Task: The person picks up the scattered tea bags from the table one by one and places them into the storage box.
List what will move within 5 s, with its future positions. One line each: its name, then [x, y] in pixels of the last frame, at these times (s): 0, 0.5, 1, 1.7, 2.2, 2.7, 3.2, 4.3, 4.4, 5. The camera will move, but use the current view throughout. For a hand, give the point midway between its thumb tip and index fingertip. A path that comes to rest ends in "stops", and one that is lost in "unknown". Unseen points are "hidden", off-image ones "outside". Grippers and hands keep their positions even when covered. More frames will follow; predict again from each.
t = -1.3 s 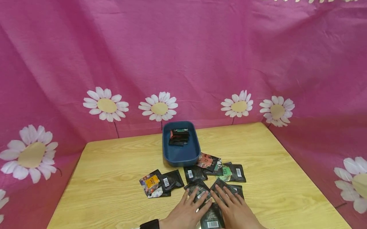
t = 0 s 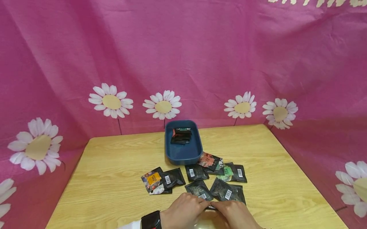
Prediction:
black tea bag with barcode: [210, 207] [201, 183] [191, 148] [185, 127] [184, 129] [183, 131] [185, 134] stops
left hand: [209, 205] [198, 180] [190, 148] [185, 125] [183, 126] [184, 128] [184, 129] [174, 186] [173, 192] [174, 181]
right hand: [212, 205] [207, 180] [197, 146] [191, 125] [189, 126] [186, 129] [186, 130] [182, 184] [182, 189] [179, 184]

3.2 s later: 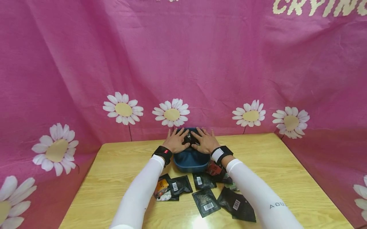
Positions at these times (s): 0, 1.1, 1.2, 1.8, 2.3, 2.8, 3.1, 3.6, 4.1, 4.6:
black tea bag with barcode: [180, 185] [180, 185] [180, 185] [180, 185] [181, 186] [183, 190] [184, 191] [187, 180] [192, 156] [190, 136]
left hand: [191, 135] [181, 192] [180, 198] [181, 188] [183, 189] [182, 193] [182, 192] [185, 181] [190, 157] [191, 137]
right hand: [194, 137] [189, 190] [189, 195] [186, 190] [188, 188] [190, 191] [189, 190] [191, 179] [197, 156] [196, 136]

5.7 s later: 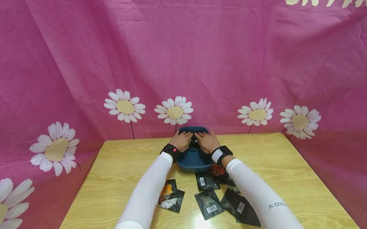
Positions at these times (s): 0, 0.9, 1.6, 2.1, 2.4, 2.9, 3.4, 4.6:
orange-label tea bag: [168, 188] [168, 188] [168, 188] [168, 188] [161, 194] [164, 195] [173, 190] [194, 142]
right hand: [198, 136] [197, 135] [180, 171] [169, 189] [170, 191] [173, 191] [180, 186] [198, 142]

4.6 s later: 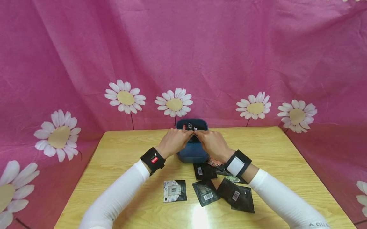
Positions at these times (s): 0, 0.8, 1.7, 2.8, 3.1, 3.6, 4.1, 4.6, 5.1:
orange-label tea bag: [193, 132] [193, 143] [192, 150] [192, 150] [192, 150] [192, 150] [192, 150] [192, 150] hidden
white floral tea bag: [175, 191] [175, 191] [175, 191] [174, 189] [173, 190] [179, 190] [189, 155] [192, 142] [191, 146]
left hand: [194, 136] [192, 143] [191, 140] [176, 191] [175, 193] [178, 190] [187, 154] [193, 140] [191, 145]
right hand: [197, 134] [197, 142] [194, 142] [179, 192] [181, 193] [188, 189] [194, 154] [196, 139] [197, 145]

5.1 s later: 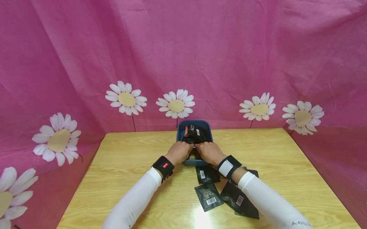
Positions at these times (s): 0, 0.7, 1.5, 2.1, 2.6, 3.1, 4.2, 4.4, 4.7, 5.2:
black tea bag with barcode: [209, 197] [209, 197] [210, 199] [208, 199] [206, 201] [199, 172] [193, 143] [194, 148] [194, 151] hidden
left hand: [193, 148] [198, 148] [210, 198] [206, 197] [201, 197] [197, 173] [193, 145] [194, 146] [195, 146] [212, 160]
right hand: [199, 147] [200, 147] [213, 198] [212, 196] [211, 196] [205, 168] [199, 144] [199, 145] [200, 147] [219, 157]

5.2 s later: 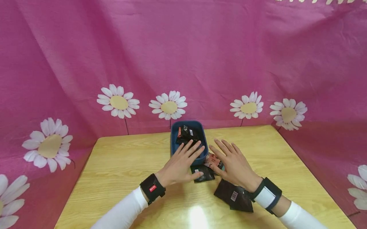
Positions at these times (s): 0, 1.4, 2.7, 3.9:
black tea bag with barcode: [228, 193] [231, 188] [201, 153] [186, 149]
left hand: [205, 158] [226, 187] [203, 148] [187, 144]
right hand: [212, 155] [232, 188] [207, 149] [189, 145]

